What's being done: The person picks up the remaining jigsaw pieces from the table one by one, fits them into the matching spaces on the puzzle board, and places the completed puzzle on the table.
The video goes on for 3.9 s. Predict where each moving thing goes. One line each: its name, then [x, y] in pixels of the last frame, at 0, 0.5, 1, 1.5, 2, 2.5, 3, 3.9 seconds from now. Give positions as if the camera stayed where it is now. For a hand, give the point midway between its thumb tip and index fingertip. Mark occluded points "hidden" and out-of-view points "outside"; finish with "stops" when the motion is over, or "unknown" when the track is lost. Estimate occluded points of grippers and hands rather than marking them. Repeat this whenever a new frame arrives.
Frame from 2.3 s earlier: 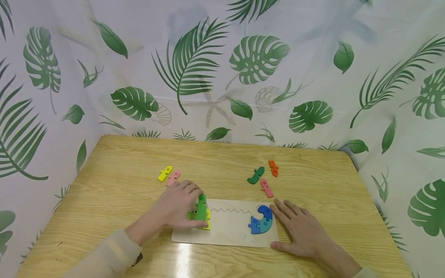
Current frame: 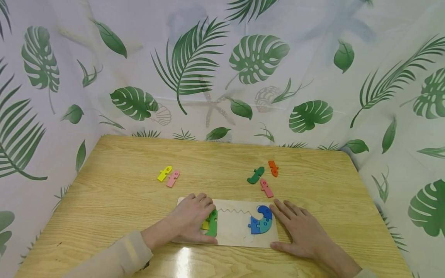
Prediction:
left hand: [224, 217] [224, 218] [224, 219] [224, 219] [224, 219] [224, 219] [224, 218] [216, 207]

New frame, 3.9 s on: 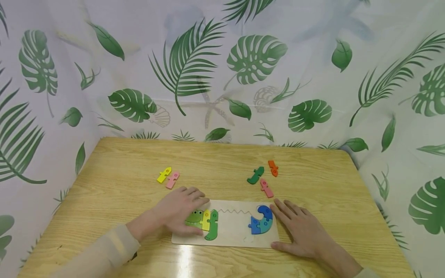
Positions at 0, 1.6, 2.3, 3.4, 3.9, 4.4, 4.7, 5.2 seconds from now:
left hand: [216, 208] [191, 184] [183, 176] [180, 173] stops

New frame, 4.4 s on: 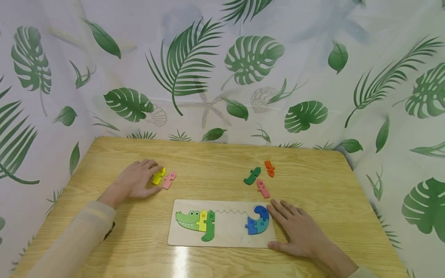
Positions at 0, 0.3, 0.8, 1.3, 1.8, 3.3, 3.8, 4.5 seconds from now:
yellow puzzle piece: [159, 176] [159, 176] [159, 177] [159, 176] [158, 176] [169, 183] [179, 187] [190, 194]
left hand: [174, 174] [173, 174] [174, 172] [175, 172] [173, 173] [184, 179] [192, 182] [202, 189]

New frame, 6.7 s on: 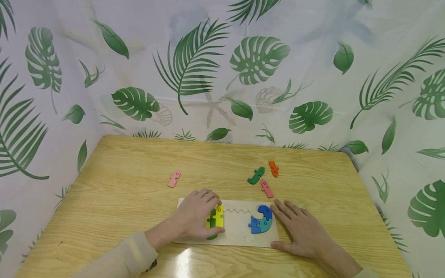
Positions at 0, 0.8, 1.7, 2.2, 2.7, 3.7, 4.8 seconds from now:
left hand: [230, 210] [231, 212] [232, 213] [231, 214] [230, 214] [230, 213] [218, 203]

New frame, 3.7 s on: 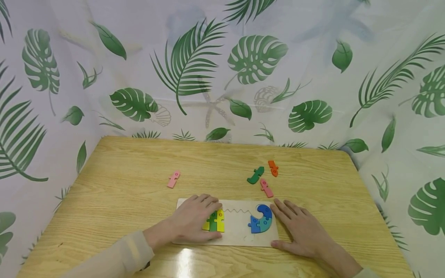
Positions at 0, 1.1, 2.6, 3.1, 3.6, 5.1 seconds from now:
left hand: [230, 212] [218, 203] [202, 211] [200, 214] stops

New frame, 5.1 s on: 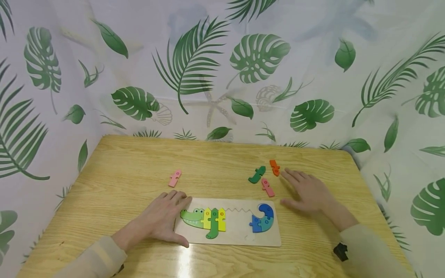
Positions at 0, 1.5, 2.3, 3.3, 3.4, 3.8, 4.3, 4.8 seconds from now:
orange puzzle piece: [275, 168] [275, 169] [277, 170] [277, 172] [277, 172] [278, 173] [282, 175] [285, 178]
right hand: [282, 182] [273, 167] [276, 167] [280, 169] [280, 170] [282, 172] [286, 174] [290, 179]

